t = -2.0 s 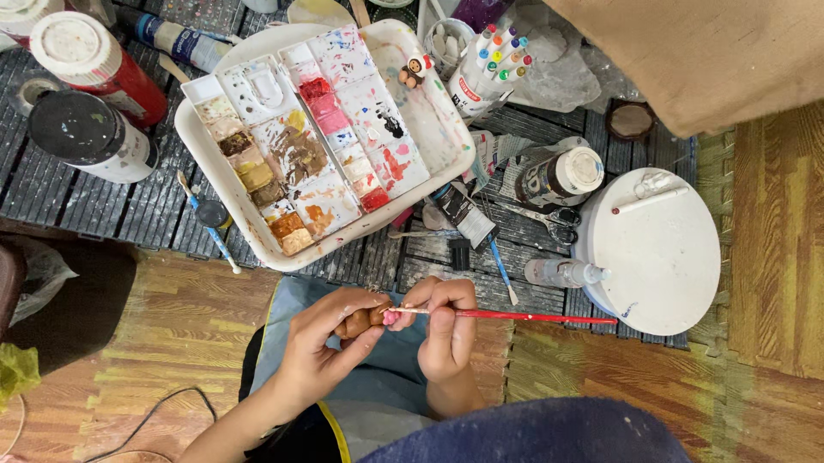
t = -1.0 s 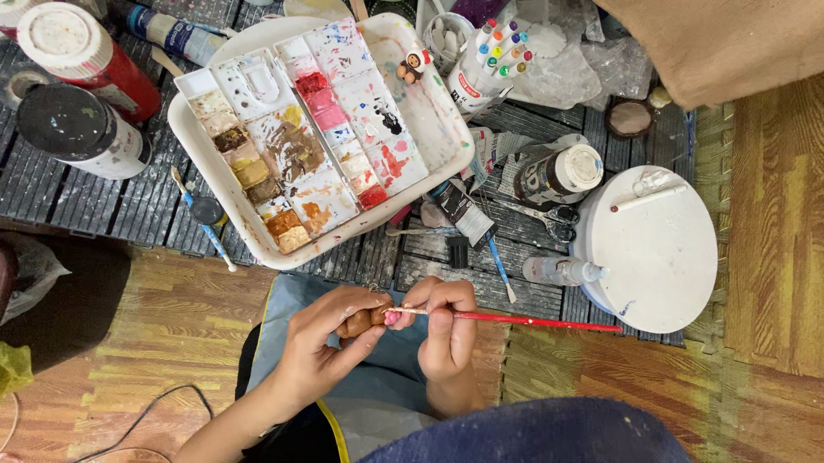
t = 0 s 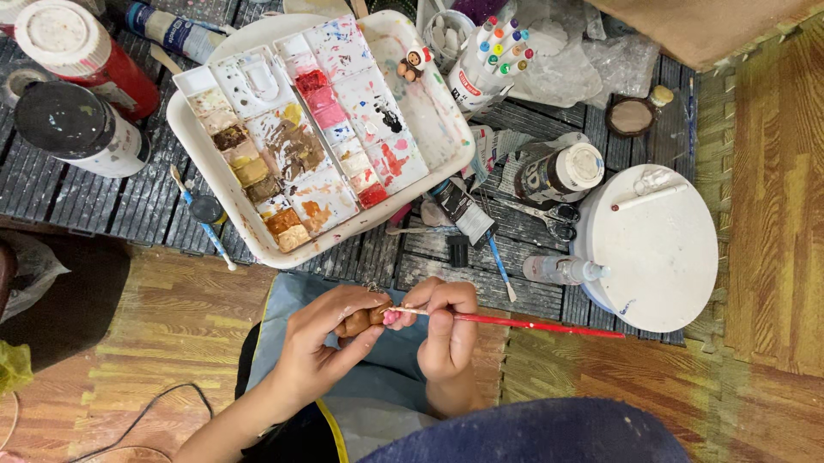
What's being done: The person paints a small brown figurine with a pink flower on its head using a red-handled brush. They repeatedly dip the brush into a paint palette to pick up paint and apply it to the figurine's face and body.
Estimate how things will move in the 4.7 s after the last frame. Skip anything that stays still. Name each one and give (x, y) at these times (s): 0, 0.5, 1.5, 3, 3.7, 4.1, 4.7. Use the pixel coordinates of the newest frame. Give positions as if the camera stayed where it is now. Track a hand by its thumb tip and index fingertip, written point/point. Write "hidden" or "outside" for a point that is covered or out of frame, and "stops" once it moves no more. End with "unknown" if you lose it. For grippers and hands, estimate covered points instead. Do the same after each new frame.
small brown figurine with pink flower: (366, 318) (363, 310) (380, 276) (378, 295) stops
red-handled paintbrush: (507, 323) (513, 314) (477, 303) (423, 362) stops
left hand: (380, 329)/(379, 301) (375, 324)/(375, 292) (372, 295)/(369, 260) (390, 322)/(367, 278) stops
right hand: (440, 314)/(430, 307) (473, 305)/(457, 299) (424, 290)/(422, 289) (386, 338)/(405, 332) stops

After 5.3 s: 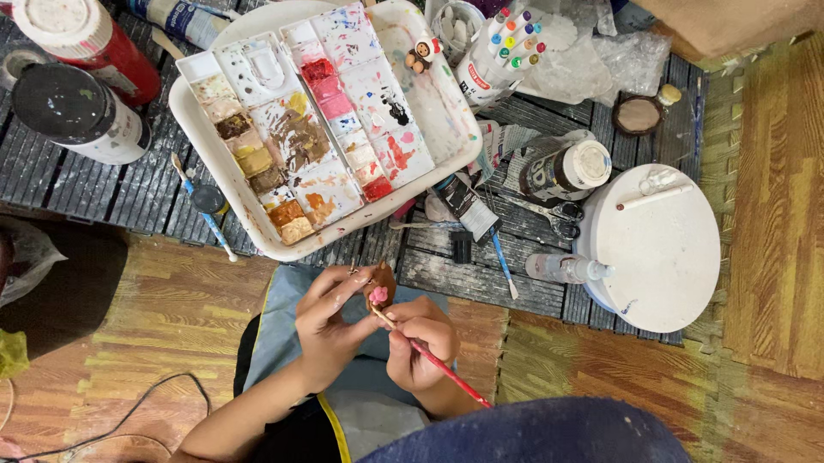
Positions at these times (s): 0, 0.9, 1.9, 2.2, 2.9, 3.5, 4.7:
small brown figurine with pink flower: (380, 286) (379, 286) (380, 286) (380, 286) (380, 285) (379, 284) (291, 289)
red-handled paintbrush: (433, 359) (440, 354) (447, 352) (447, 352) (452, 351) (456, 351) (467, 270)
left hand: (391, 314)/(369, 271) (391, 314)/(368, 270) (390, 314)/(368, 269) (391, 315)/(367, 270) (389, 312)/(368, 268) (390, 312)/(367, 267) (319, 305)/(298, 259)
right hand: (392, 333)/(407, 324) (395, 327)/(410, 320) (396, 327)/(411, 319) (396, 325)/(411, 318) (401, 322)/(415, 315) (397, 322)/(411, 315) (433, 227)/(433, 220)

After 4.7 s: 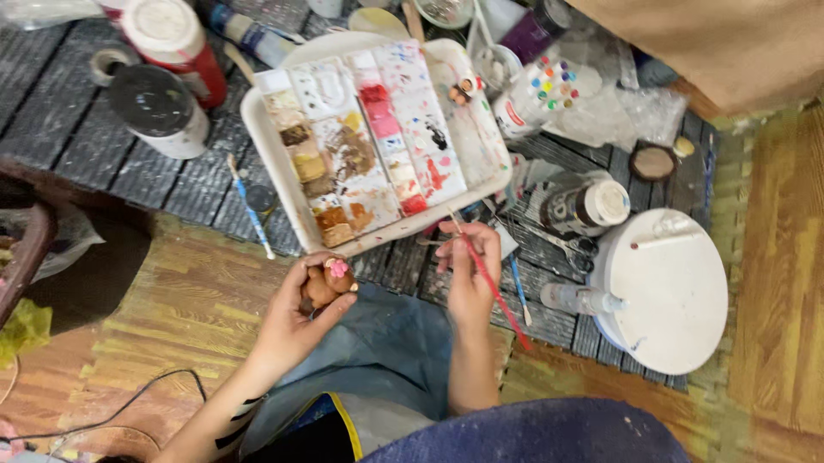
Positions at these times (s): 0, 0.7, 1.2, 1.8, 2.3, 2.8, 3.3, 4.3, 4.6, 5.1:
small brown figurine with pink flower: (327, 283) (182, 282) (309, 283) (393, 300) (400, 304) stops
red-handled paintbrush: (491, 280) (385, 225) (466, 276) (510, 306) (521, 314) (516, 317) (516, 321) (524, 315) stops
left hand: (351, 300)/(335, 256) (212, 290)/(184, 257) (327, 300)/(318, 257) (407, 320)/(401, 281) (410, 321)/(412, 285) stops
right hand: (461, 238)/(461, 232) (338, 238)/(345, 229) (428, 263)/(425, 255) (458, 295)/(452, 292) (459, 298)/(454, 294) (451, 300)/(447, 295) (447, 302)/(445, 298) (456, 296)/(453, 293) (459, 295)/(454, 290) (465, 299)/(457, 291)

